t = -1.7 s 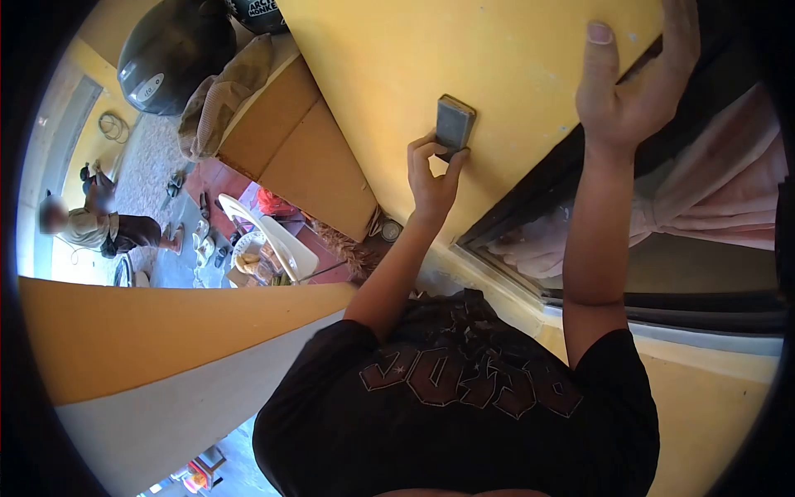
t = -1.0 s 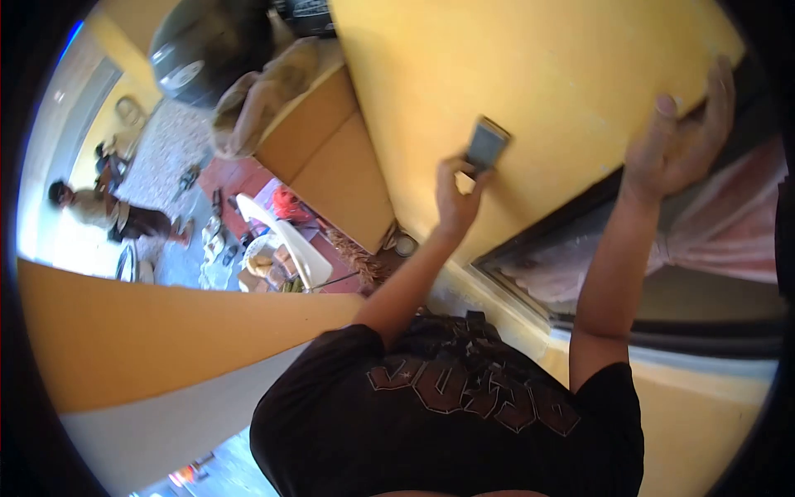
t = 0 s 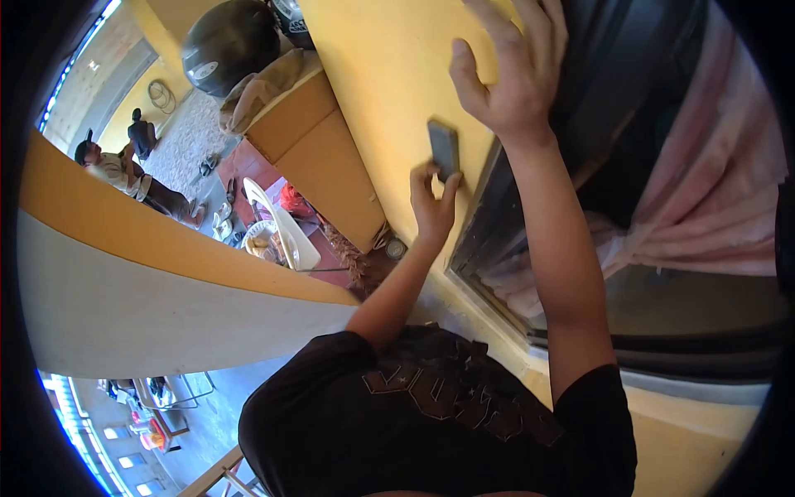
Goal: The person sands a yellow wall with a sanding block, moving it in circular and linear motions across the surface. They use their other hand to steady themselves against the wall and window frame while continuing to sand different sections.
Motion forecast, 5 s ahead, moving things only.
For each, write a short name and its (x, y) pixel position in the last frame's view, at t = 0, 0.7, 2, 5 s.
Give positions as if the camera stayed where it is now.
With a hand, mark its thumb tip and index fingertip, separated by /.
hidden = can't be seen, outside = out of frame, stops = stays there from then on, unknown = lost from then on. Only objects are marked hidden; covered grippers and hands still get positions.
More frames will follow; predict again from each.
dark gray sanding block: (443, 149) (450, 186) (460, 184) (452, 164)
left hand: (457, 177)/(435, 170) (461, 206)/(439, 198) (469, 207)/(450, 202) (450, 187)/(444, 162)
right hand: (451, 26)/outside (474, 47)/(489, 4) (461, 44)/(471, 5) unknown

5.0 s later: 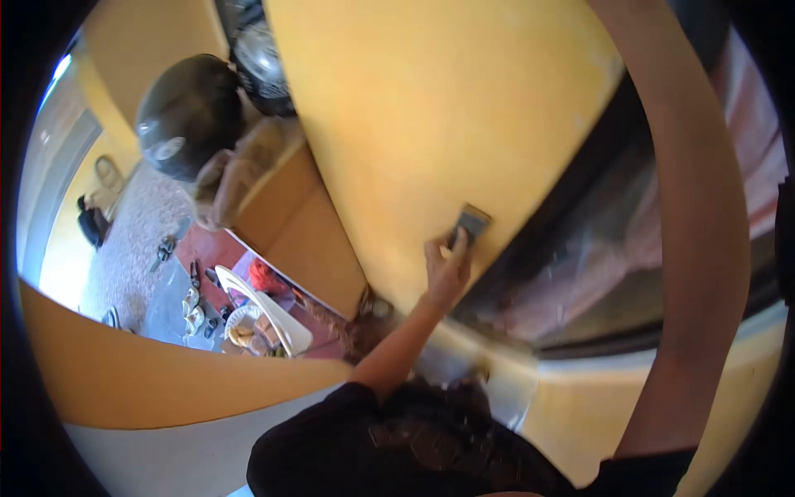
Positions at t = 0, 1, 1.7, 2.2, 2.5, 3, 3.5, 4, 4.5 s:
dark gray sanding block: (468, 227) (425, 180) (415, 186) (438, 201) (445, 195) (438, 168) (444, 175) (436, 173) (409, 197)
left hand: (468, 250)/(463, 228) (439, 208)/(420, 186) (421, 215)/(409, 192) (437, 228)/(431, 206) (445, 221)/(439, 199) (444, 196)/(432, 173) (448, 209)/(437, 187) (437, 205)/(428, 183) (413, 218)/(404, 199)

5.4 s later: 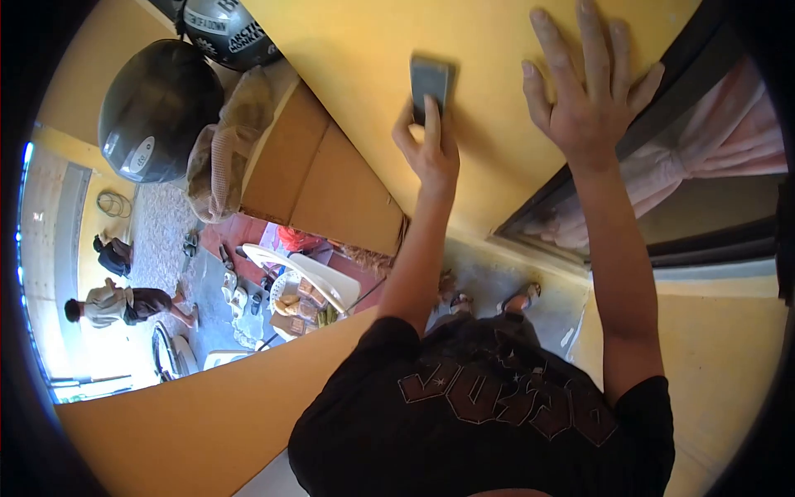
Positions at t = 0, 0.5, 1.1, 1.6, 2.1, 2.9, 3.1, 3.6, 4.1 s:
dark gray sanding block: (431, 89) (424, 76) (432, 123) (432, 126) (435, 123) (401, 47) (427, 97) (432, 99) (432, 116)
left hand: (444, 115)/(425, 96) (441, 106)/(424, 84) (446, 146)/(430, 129) (447, 144)/(432, 129) (449, 146)/(437, 130) (426, 76)/(397, 57) (447, 125)/(425, 109) (451, 124)/(432, 109) (448, 136)/(432, 122)

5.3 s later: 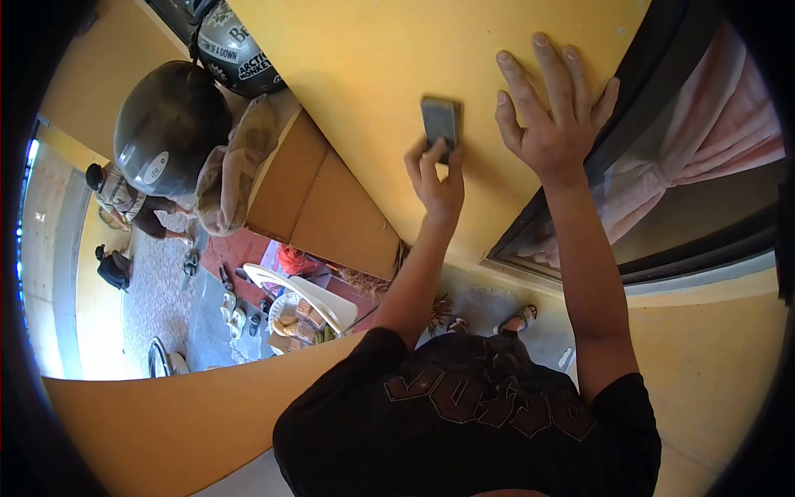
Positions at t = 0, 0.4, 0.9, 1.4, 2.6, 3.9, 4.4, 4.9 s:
dark gray sanding block: (441, 127) (431, 146) (467, 233) (455, 234) (480, 244) (470, 167) (455, 155) (436, 125)
left hand: (456, 149)/(440, 142) (445, 165)/(419, 153) (471, 251)/(458, 232) (450, 248)/(453, 232) (480, 253)/(469, 235) (479, 173)/(453, 164) (459, 166)/(437, 152) (453, 137)/(439, 120)
right hand: (509, 92)/(501, 60) (510, 93)/(504, 63) (514, 106)/(513, 85) (507, 302)/(506, 282) (563, 275)/(553, 269) (546, 150)/(536, 123) (551, 151)/(540, 129) (546, 156)/(533, 136)

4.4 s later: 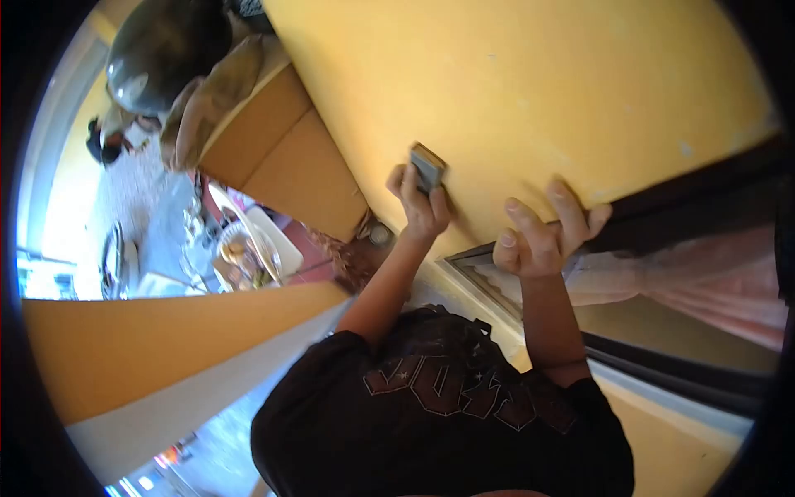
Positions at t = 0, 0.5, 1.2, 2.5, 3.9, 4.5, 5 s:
dark gray sanding block: (427, 169) (412, 135) (449, 200) (404, 151) (382, 139) (349, 113) (341, 94)
left hand: (429, 182)/(408, 160) (428, 154)/(416, 132) (457, 209)/(435, 193) (407, 167)/(403, 156) (391, 152)/(364, 132) (365, 128)/(348, 115) (365, 106)/(330, 88)
right hand: (514, 233)/(516, 201) (506, 235)/(504, 205) (509, 231)/(508, 197) (511, 235)/(511, 203) (512, 214)/(520, 190) (516, 222)/(529, 192) (515, 216)/(531, 189)

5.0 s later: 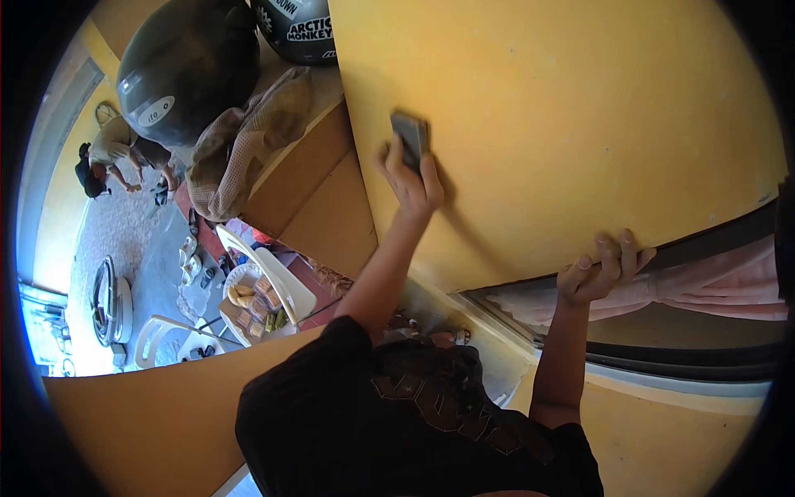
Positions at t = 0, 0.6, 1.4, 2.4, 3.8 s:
dark gray sanding block: (410, 140) (429, 121) (488, 143) (446, 180) (397, 177)
left hand: (430, 154)/(403, 135) (441, 140)/(412, 114) (496, 173)/(474, 141) (454, 191)/(433, 175) (409, 185)/(396, 171)

